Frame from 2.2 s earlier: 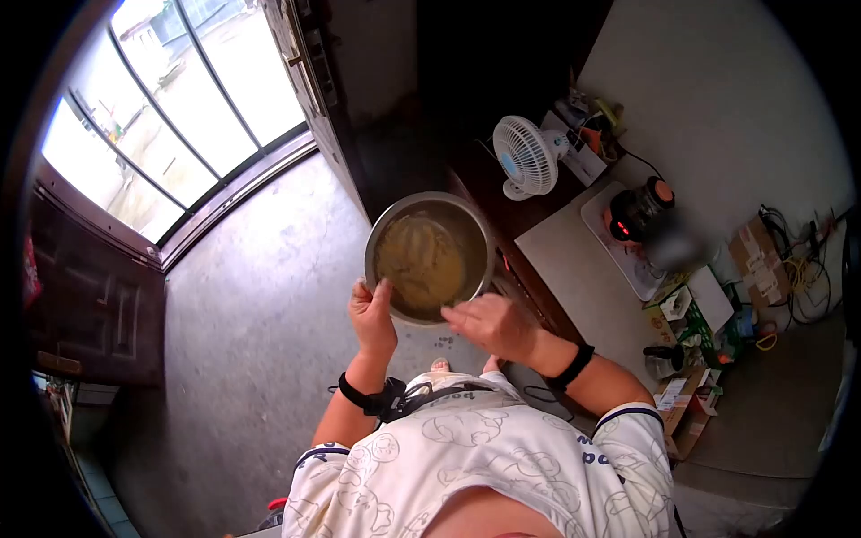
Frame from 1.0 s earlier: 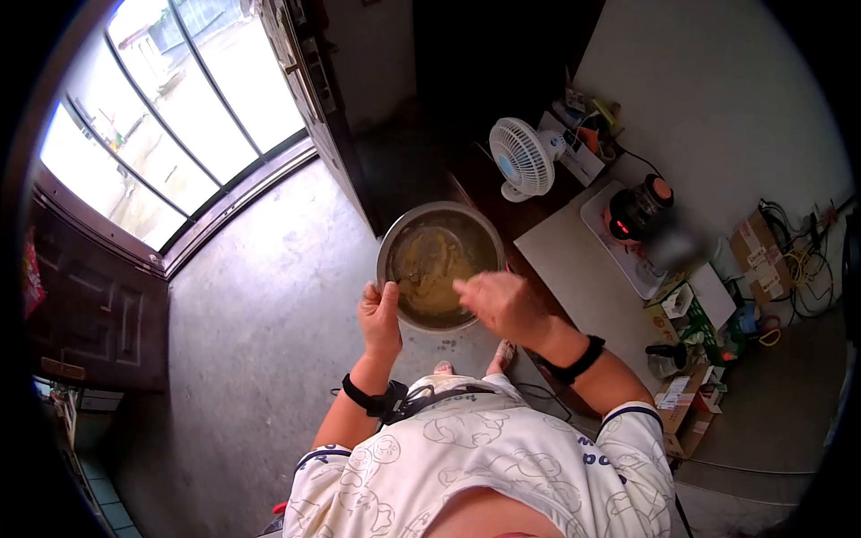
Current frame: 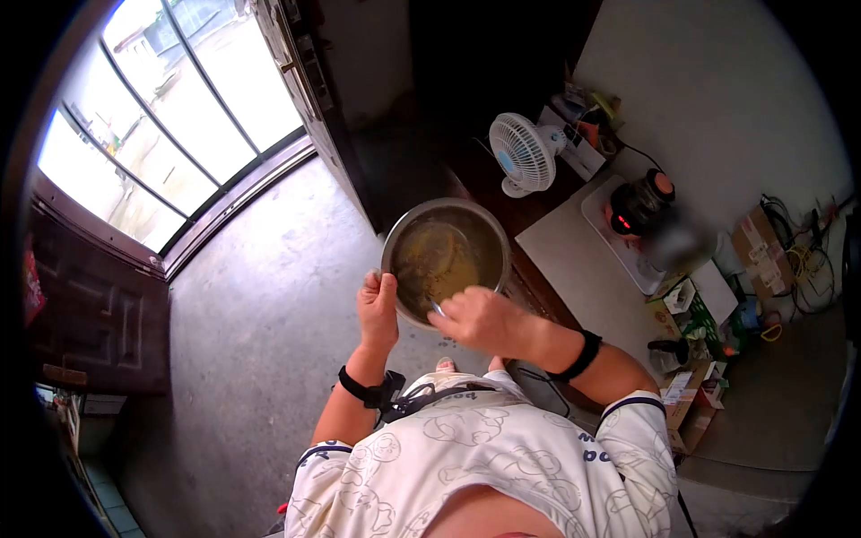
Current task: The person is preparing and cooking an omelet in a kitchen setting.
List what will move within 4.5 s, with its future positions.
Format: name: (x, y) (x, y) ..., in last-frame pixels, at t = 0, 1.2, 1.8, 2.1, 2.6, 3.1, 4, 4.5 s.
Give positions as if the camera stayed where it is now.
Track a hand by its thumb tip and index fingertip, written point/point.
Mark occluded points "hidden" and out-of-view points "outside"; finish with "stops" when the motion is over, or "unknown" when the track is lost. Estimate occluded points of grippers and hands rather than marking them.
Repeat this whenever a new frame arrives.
stainless steel mixing bowl: (445, 262) (434, 262) (432, 249) (437, 255) (436, 244) stops
metal spoon: (435, 305) (468, 277) (462, 265) (464, 275) (446, 289) (461, 282) (444, 286) (450, 287)
right hand: (453, 323)/(441, 314) (490, 292)/(480, 279) (480, 290)/(475, 275) (485, 294)/(478, 280) (468, 298)/(464, 290) (479, 280)/(473, 278) (461, 301)/(455, 292) (468, 284)/(459, 287)

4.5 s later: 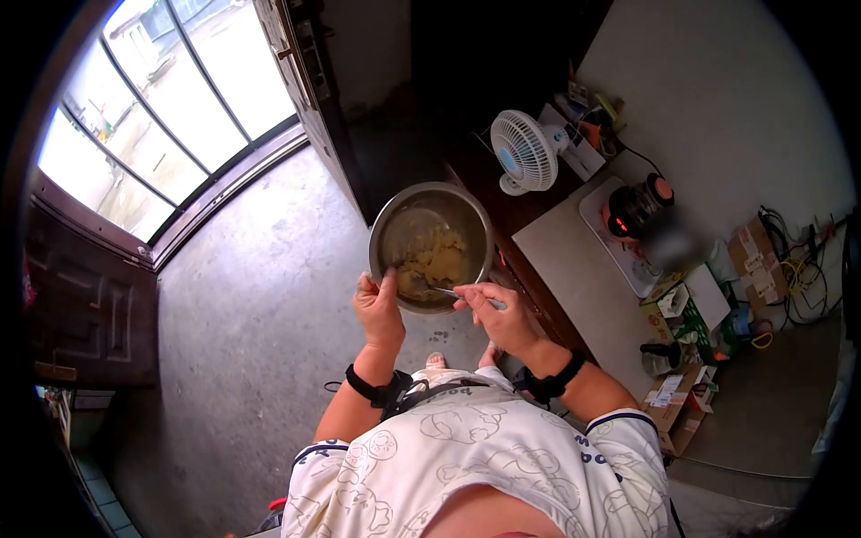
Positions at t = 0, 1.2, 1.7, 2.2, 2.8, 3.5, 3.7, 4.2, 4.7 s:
stainless steel mixing bowl: (432, 247) (427, 251) (427, 254) (428, 250) (429, 255) (422, 259) (421, 264) (423, 289) (422, 280)
metal spoon: (452, 292) (438, 302) (461, 281) (441, 300) (466, 282) (429, 299) (449, 304) (463, 282) (440, 327)
left hand: (389, 268)/(388, 274) (387, 272)/(384, 278) (385, 273)/(381, 286) (386, 268)/(384, 275) (387, 278)/(386, 280) (381, 280)/(379, 287) (380, 283)/(380, 284) (379, 301)/(379, 298) (383, 296)/(379, 308)
right hand: (472, 289)/(461, 291) (455, 320)/(449, 306) (476, 297)/(473, 286) (461, 314)/(457, 304) (484, 282)/(478, 276) (447, 313)/(443, 304) (464, 303)/(458, 302) (474, 291)/(477, 282) (451, 340)/(452, 328)

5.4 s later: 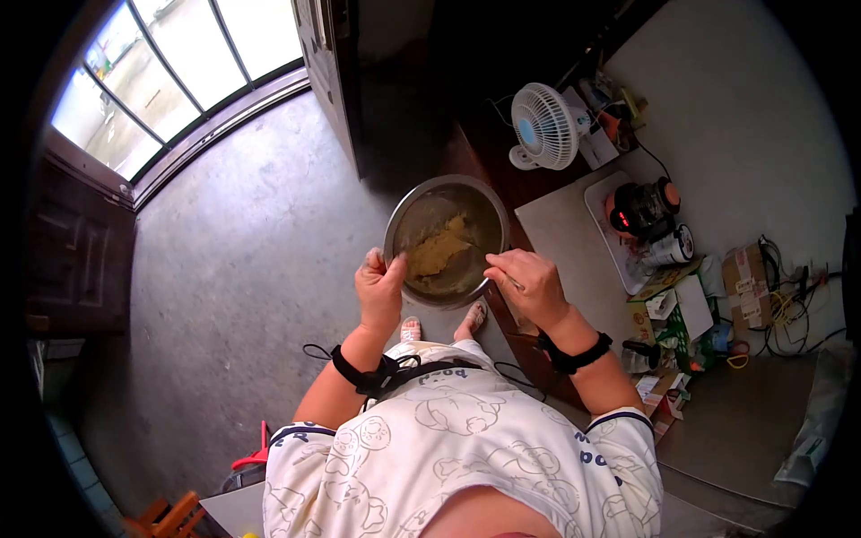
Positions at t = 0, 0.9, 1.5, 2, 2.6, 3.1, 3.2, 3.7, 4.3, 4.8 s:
stainless steel mixing bowl: (447, 241) (463, 240) (452, 233) (451, 226) (456, 230) (466, 234) (464, 233) (518, 246) (609, 269) (635, 281)
metal spoon: (484, 256) (462, 271) (476, 259) (454, 276) (466, 273) (475, 251) (476, 261) (507, 291) (570, 293) (596, 312)
left hand: (403, 250)/(392, 269) (413, 248)/(405, 259) (402, 243)/(401, 248) (402, 238)/(400, 246) (411, 238)/(406, 247) (418, 237)/(411, 251) (418, 235)/(411, 247) (474, 239)/(474, 241) (581, 257)/(578, 264) (617, 266)/(611, 273)
right hand: (490, 272)/(496, 257) (488, 272)/(477, 273) (503, 280)/(500, 271) (480, 296)/(476, 286) (498, 283)/(495, 273) (507, 268)/(502, 257) (507, 278)/(504, 266) (545, 307)/(544, 295) (614, 307)/(612, 300) (632, 327)/(633, 319)

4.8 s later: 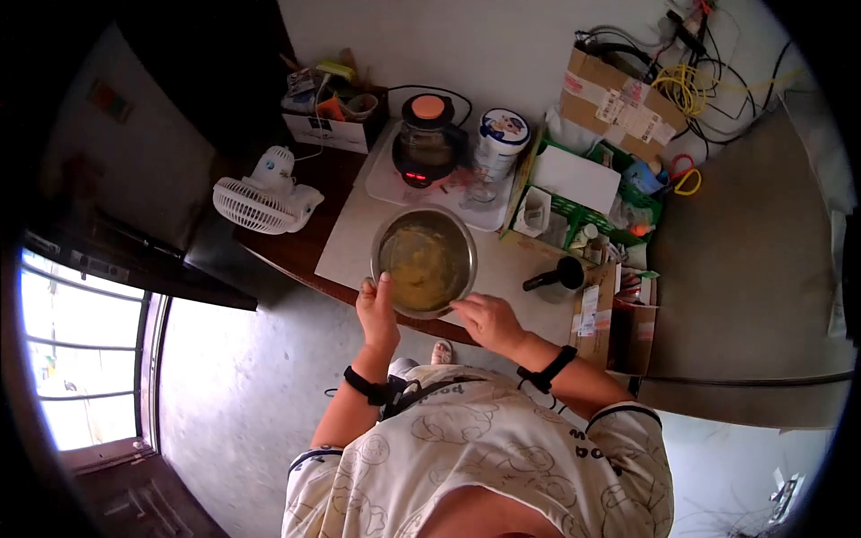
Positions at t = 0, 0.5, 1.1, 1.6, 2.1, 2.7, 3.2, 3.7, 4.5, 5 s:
stainless steel mixing bowl: (424, 261) (408, 271) (406, 266) stops
metal spoon: (444, 300) (403, 236) stops
small glass pitcher with black lid and handle: (560, 278) (560, 278) (556, 289) (503, 300) (462, 287) (458, 283) (459, 283) (463, 278) (474, 271) (537, 277)
right hand: (460, 311)/(455, 302) (523, 280)/(530, 283) (542, 293)/(542, 300) (514, 315)/(528, 314) (472, 294)/(487, 285) (470, 287)/(480, 277) (473, 287)/(483, 277) (476, 285)/(484, 276) (494, 281)/(505, 273) (541, 294)/(551, 294)

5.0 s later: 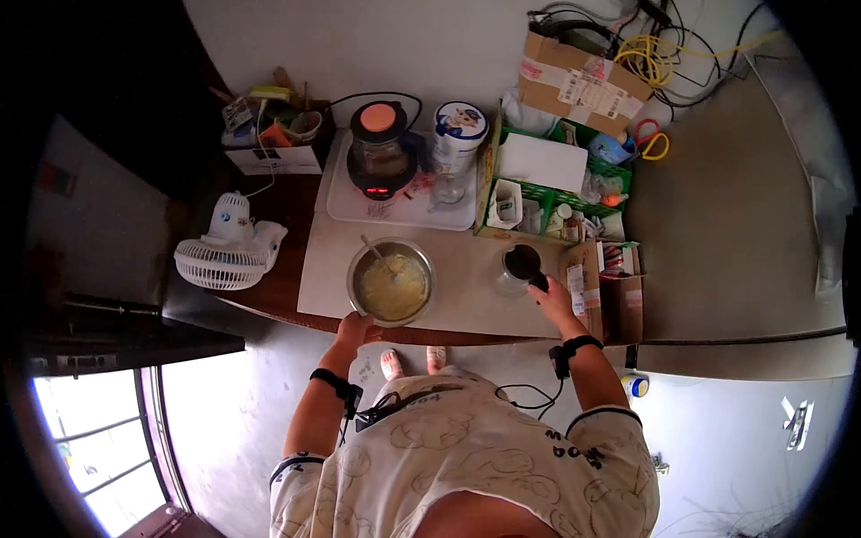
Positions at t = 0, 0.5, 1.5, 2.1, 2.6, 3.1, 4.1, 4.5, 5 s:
stainless steel mixing bowl: (391, 281) (390, 282) (395, 285) (394, 283) (399, 291) (380, 299) (361, 302) stops
metal spoon: (378, 256) (378, 256) (358, 257) (414, 287) (426, 300) (409, 316) (395, 313) (401, 307) (391, 315)
left hand: (370, 313)/(374, 313) (370, 312)/(374, 313) (374, 306)/(371, 306) (377, 301)/(383, 305) (379, 314)/(382, 311) (365, 328)/(368, 325) (347, 334)/(355, 333) (351, 334)/(357, 330) (348, 329)/(355, 325)
right hand: (527, 285)/(536, 282) (533, 279)/(546, 275) (357, 257)/(362, 245) (413, 293)/(418, 291) (433, 303)/(432, 299) (418, 326)/(415, 319) (403, 324)/(401, 317) (409, 311)/(409, 307) (402, 323)/(401, 319)

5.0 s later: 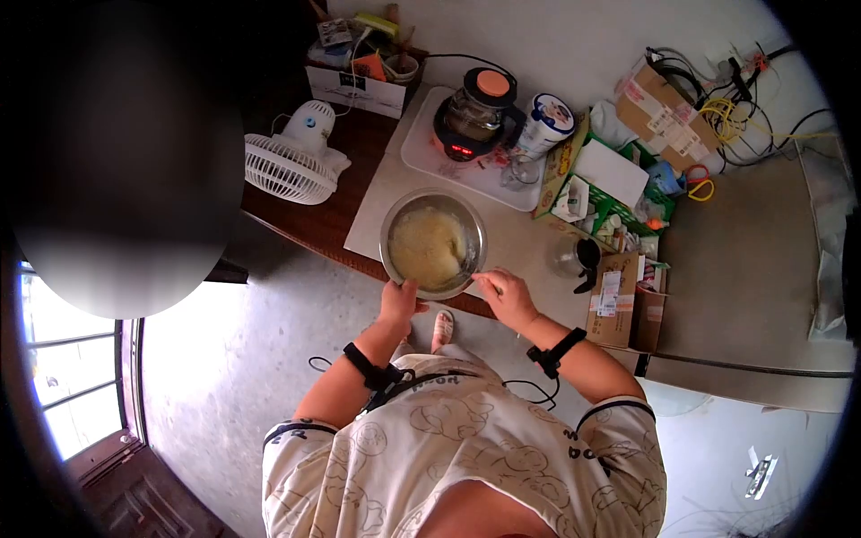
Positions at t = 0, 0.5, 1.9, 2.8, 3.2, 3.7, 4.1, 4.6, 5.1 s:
stainless steel mixing bowl: (433, 243) (432, 243) (418, 247) (419, 244) (414, 241) (416, 250) (418, 250) (419, 248) (425, 250)
metal spoon: (467, 269) (457, 230) (426, 276) (422, 272) (456, 240) (417, 240) (455, 274) (461, 238) (421, 245)
left hand: (412, 274)/(416, 272) (413, 273)/(418, 272) (395, 276)/(401, 279) (397, 274)/(402, 273) (395, 270)/(400, 271) (393, 279)/(399, 282) (395, 278)/(399, 280) (396, 277)/(397, 277) (398, 278)/(403, 282)
right hand: (481, 277)/(479, 274) (473, 241)/(468, 234) (446, 278)/(441, 272) (441, 278)/(437, 271) (468, 252)/(466, 245) (438, 251)/(434, 241) (469, 281)/(467, 276) (477, 249)/(473, 240) (444, 261)/(441, 249)

